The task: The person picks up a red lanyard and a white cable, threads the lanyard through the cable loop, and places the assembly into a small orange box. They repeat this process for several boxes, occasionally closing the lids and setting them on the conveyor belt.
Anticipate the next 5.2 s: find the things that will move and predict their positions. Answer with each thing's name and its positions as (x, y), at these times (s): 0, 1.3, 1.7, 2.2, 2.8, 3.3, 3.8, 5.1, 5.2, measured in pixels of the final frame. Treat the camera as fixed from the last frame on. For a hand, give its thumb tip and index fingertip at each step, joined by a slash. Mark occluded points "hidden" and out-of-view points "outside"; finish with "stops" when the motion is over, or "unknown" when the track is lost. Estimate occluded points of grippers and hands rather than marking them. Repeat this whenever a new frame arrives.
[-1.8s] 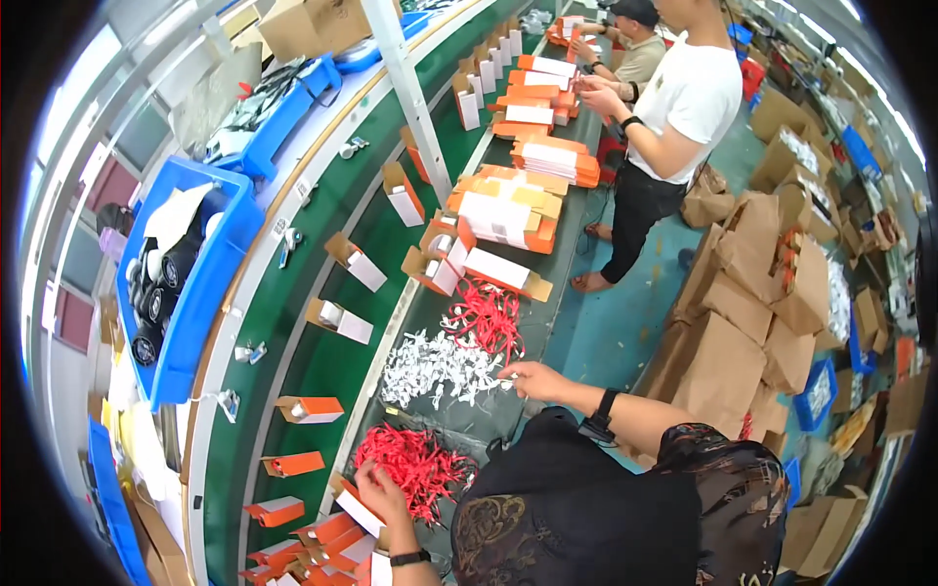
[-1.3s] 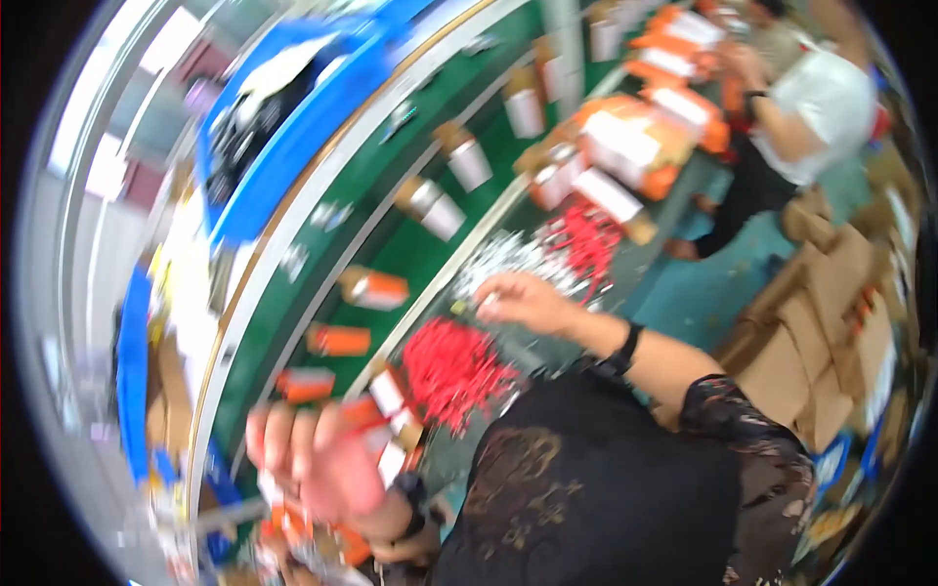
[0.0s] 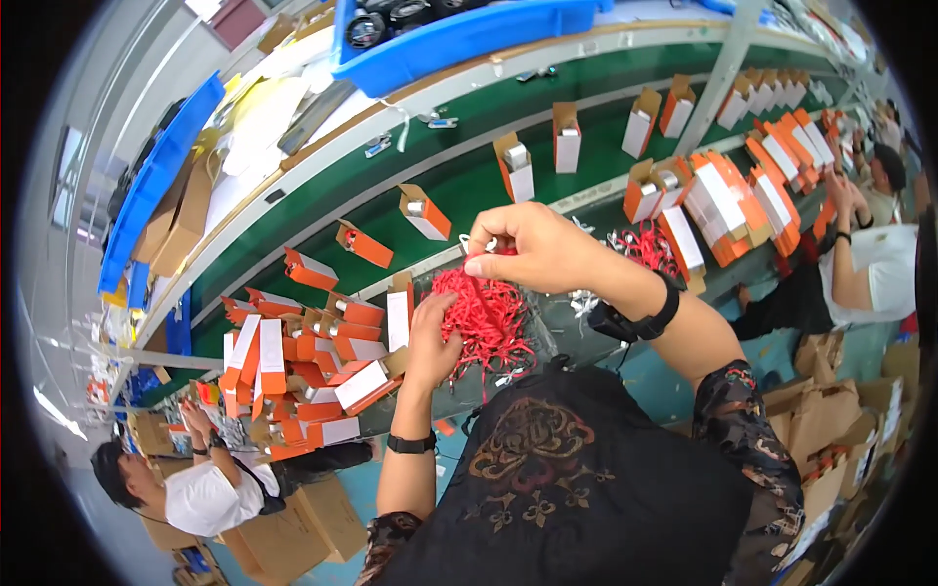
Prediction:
red lanyard: (475, 278) (498, 305) (469, 299) (441, 263) (371, 235) (374, 231) (372, 235) (357, 238) (357, 238)
coiled white cable: (469, 245) (507, 284) (480, 315) (440, 241) (385, 225) hidden hidden hidden hidden
left hand: (462, 330)/(452, 295) (505, 311)/(493, 318) (469, 295)/(463, 288) (459, 277)/(477, 270) (380, 248)/(382, 248) (393, 235)/(385, 229) (382, 238)/(374, 231) (484, 321)/(480, 310) (486, 316)/(483, 305)
right hand: (473, 270)/(481, 261) (515, 318)/(518, 293) (482, 304)/(480, 292) (444, 240)/(442, 232) (378, 222)/(376, 222) (382, 225)/(384, 226) (389, 238)/(388, 232) (594, 273)/(588, 266) (596, 274)/(590, 267)

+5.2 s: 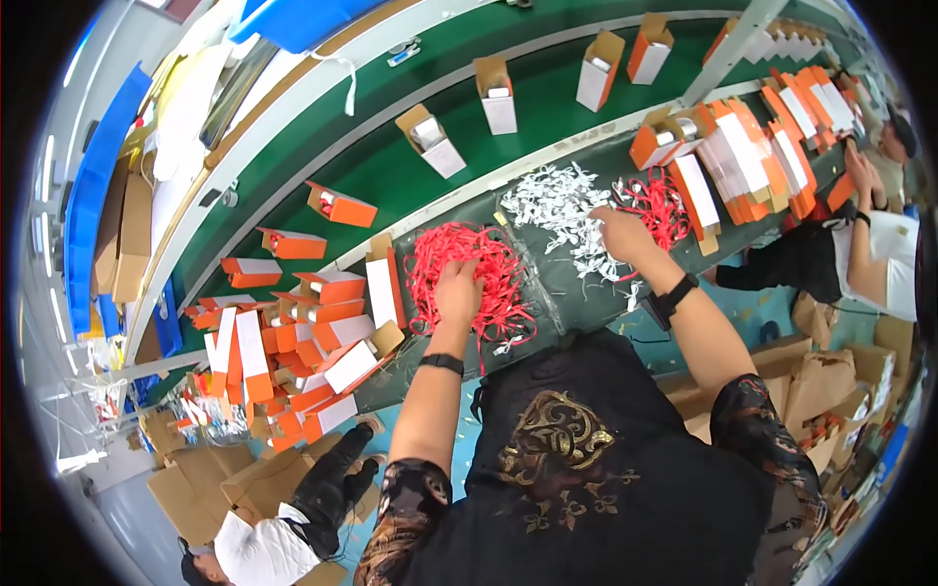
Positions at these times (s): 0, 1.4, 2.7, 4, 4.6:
red lanyard: (460, 265) (452, 195) (533, 276) (565, 187) (512, 248)
coiled white cable: (592, 217) (415, 253) (558, 221) (526, 228) (526, 236)
left hand: (478, 276)/(474, 265) (351, 245)/(307, 199) (466, 294)/(476, 287) (539, 253)/(537, 229) (483, 246)/(504, 246)
right hand: (601, 228)/(594, 219) (434, 227)/(429, 256) (554, 212)/(548, 215) (540, 211)/(528, 234) (527, 301)/(529, 235)

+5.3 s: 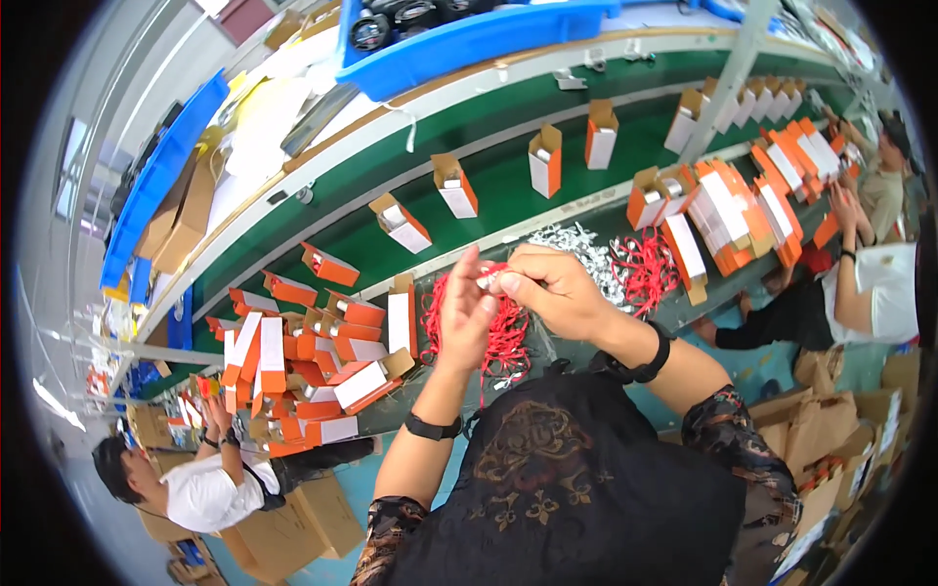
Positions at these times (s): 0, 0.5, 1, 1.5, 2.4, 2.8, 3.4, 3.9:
red lanyard: (491, 275) (521, 266) (512, 283) (493, 319) (443, 304) (423, 292) hidden hidden
coiled white cable: (488, 283) (516, 206) (568, 256) (501, 307) (444, 307) (424, 299) hidden hidden
small orange and white box: (400, 224) (400, 224) (400, 224) (400, 224) (400, 224) (400, 224) (400, 224) (373, 257)
left hand: (495, 298)/(479, 253) (532, 326)/(538, 318) (467, 311)/(460, 322) (491, 323)/(474, 326) (428, 297)/(436, 291) (405, 288)/(421, 273) (389, 248)/(406, 247) (382, 249)/(346, 262)
right hand: (505, 284)/(498, 287) (528, 231)/(521, 220) (567, 252)/(568, 247) (499, 331)/(500, 306) (456, 291)/(446, 286) (426, 288)/(421, 276) (431, 210)/(425, 199) (427, 222)/(425, 213)

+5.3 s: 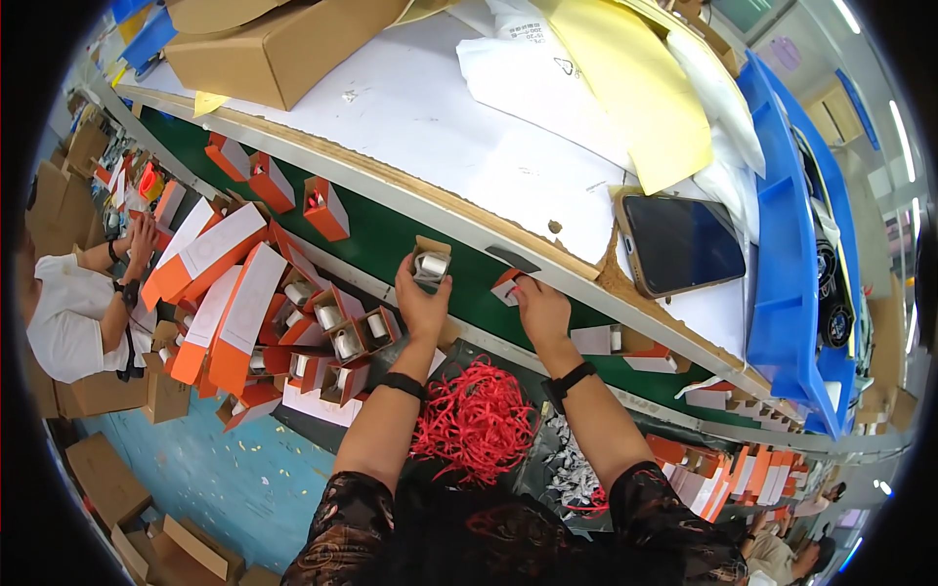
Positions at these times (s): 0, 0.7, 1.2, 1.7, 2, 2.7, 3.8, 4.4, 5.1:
small orange and white box: (429, 267) (426, 269) (465, 328) (555, 452) (569, 531) (590, 505) (663, 378) stops
red lanyard: hidden hidden hidden hidden hidden hidden (456, 428) (524, 469) outside
left hand: (446, 278)/(410, 256) (442, 282)/(406, 259) (475, 343)/(442, 304) (500, 452)/(465, 397) (474, 497)/(497, 425) (505, 461)/(525, 440) (466, 436)/(458, 421) (520, 467)/(521, 460) outside
right hand: (522, 290)/(523, 280) (542, 266)/(552, 261) (517, 323)/(531, 300) (610, 465)/(629, 439) (619, 547)/(637, 535) (586, 527)/(599, 515) (600, 430)/(604, 424) (552, 494)/(557, 486) outside/(558, 559)

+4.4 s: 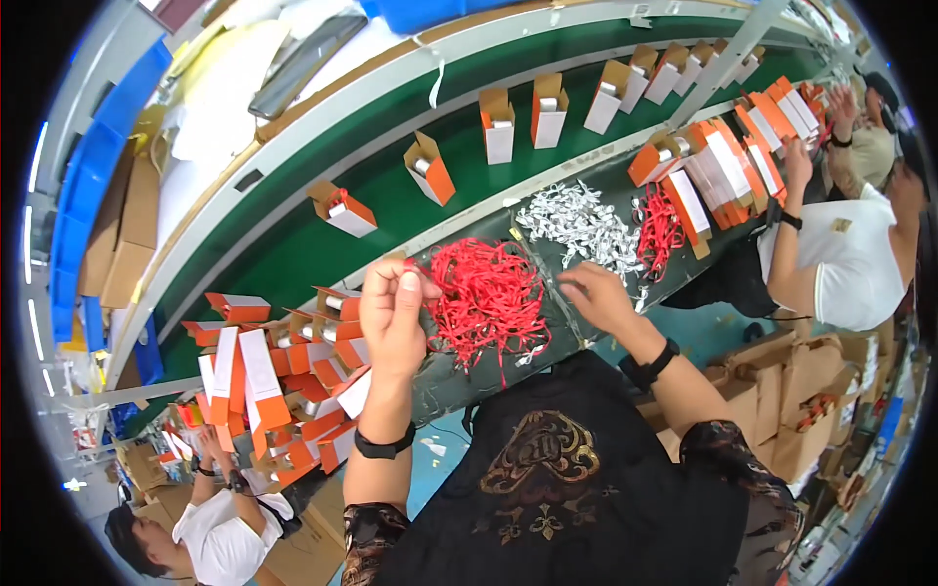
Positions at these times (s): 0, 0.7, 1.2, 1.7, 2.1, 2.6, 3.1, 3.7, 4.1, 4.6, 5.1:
red lanyard: (422, 275) (440, 301) (533, 341) (514, 352) (468, 372) (476, 355) (474, 314) (469, 319) (421, 298) (357, 201) (358, 203)
coiled white cable: hidden hidden hidden hidden (547, 213) (573, 225) (491, 335) (445, 270) hidden hidden hidden
left hand: (411, 276)/(414, 272) (419, 351)/(427, 342) (572, 359)/(570, 347) (473, 367)/(487, 383) (465, 382)/(459, 377) (470, 363)/(464, 358) (460, 310)/(464, 304) (458, 319)/(470, 302) (398, 290)/(421, 278) (329, 184)/(336, 182) (329, 182)/(343, 181)
right hand: (569, 287)/(566, 277) (475, 317)/(448, 306) (557, 380)/(581, 366) (542, 330)/(562, 337) (548, 231)/(544, 228) (571, 234)/(568, 227) (489, 323)/(488, 326) (474, 296)/(460, 282) (441, 333)/(435, 326) (492, 277)/(477, 261) (541, 259)/(534, 247)

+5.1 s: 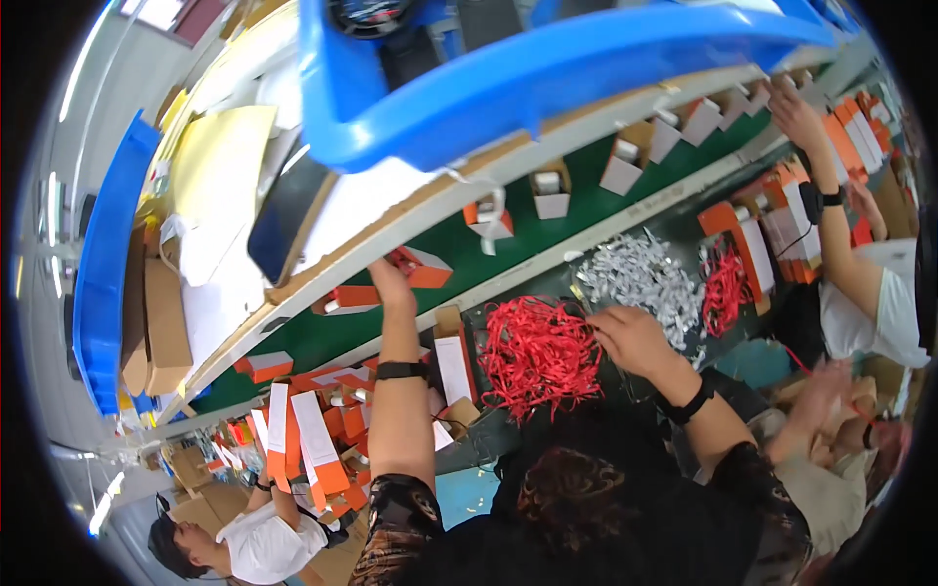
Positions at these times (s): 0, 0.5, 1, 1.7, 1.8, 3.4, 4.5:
red lanyard: hidden hidden hidden (492, 329) (489, 330) (562, 404) (567, 435)
coiled white cable: hidden hidden (592, 283) (635, 373) (635, 374) (539, 422) (550, 423)
left hand: (364, 243)/(380, 234) (390, 259)/(373, 257) (415, 282)/(391, 271) (500, 332)/(490, 334) (497, 332)/(489, 334) (561, 392)/(582, 385) (554, 425)/(557, 401)
right hand: (600, 335)/(593, 322) (631, 312)/(630, 299) (592, 297)/(595, 287) (632, 376)/(634, 384) (633, 377)/(635, 385) (565, 437)/(572, 429) (577, 423)/(575, 407)

